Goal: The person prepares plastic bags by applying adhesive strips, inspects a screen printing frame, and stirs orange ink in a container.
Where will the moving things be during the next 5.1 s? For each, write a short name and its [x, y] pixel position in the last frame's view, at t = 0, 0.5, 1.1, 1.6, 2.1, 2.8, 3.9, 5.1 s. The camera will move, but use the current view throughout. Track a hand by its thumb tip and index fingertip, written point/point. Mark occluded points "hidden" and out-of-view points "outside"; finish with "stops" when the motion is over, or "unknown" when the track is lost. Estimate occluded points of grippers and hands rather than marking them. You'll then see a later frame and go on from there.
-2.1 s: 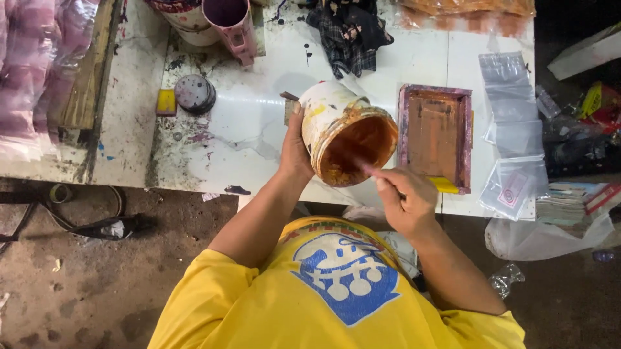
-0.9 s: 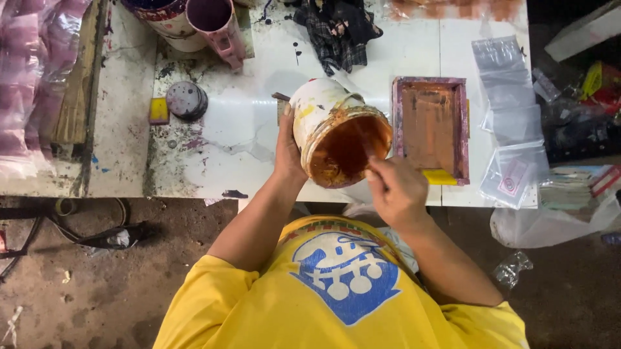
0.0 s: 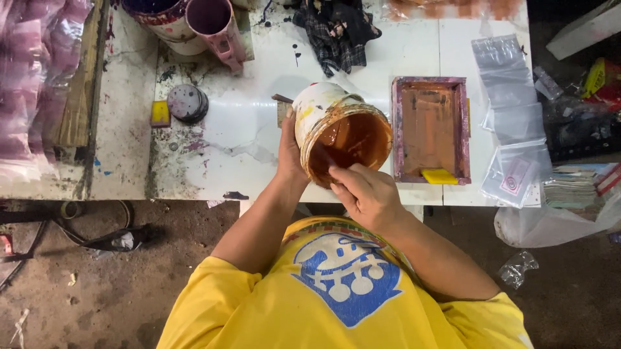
pink stirring stick: [328, 161] [361, 134] [342, 155] [345, 173] [345, 168] [365, 158] [355, 167] [340, 180]
left hand: [293, 106]/[317, 103] [296, 105]/[310, 100] [294, 106]/[303, 101] [291, 110]/[309, 105] [289, 107]/[314, 105] [289, 107]/[312, 104] [291, 112]/[309, 107] [291, 111]/[316, 109]
right hand: [335, 182]/[329, 170] [361, 163]/[362, 152] [356, 183]/[348, 173] [349, 183]/[344, 182] [353, 176]/[344, 172] [367, 176]/[365, 171] [367, 178]/[359, 172] [342, 188]/[337, 188]

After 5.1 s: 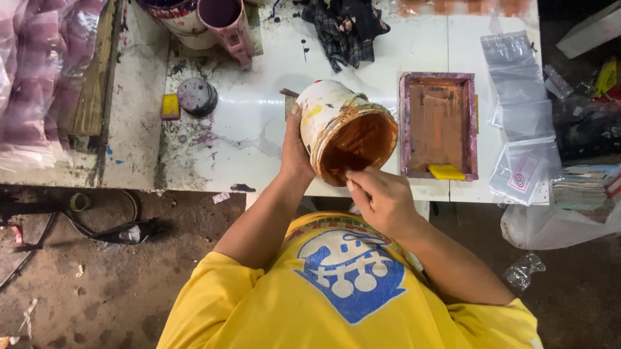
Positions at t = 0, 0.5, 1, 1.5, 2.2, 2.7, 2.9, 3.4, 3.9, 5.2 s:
pink stirring stick: [346, 171] [352, 161] [373, 149] [369, 159] [373, 139] [355, 166] [378, 141] [345, 169] [372, 137] [357, 157]
left hand: [299, 102]/[324, 102] [288, 99]/[309, 96] [290, 91]/[299, 86] [296, 104]/[320, 104] [301, 106]/[313, 102] [296, 101]/[321, 97] [301, 99]/[313, 92] [298, 99]/[315, 92] [300, 98]/[319, 91] [299, 102]/[320, 93]
right hand: [349, 178]/[343, 179] [372, 174]/[363, 173] [381, 165]/[376, 160] [369, 171]/[369, 169] [377, 159]/[374, 151] [362, 181]/[359, 177] [383, 161]/[380, 158] [351, 183]/[346, 183] [381, 170]/[377, 158] [364, 174]/[360, 166]

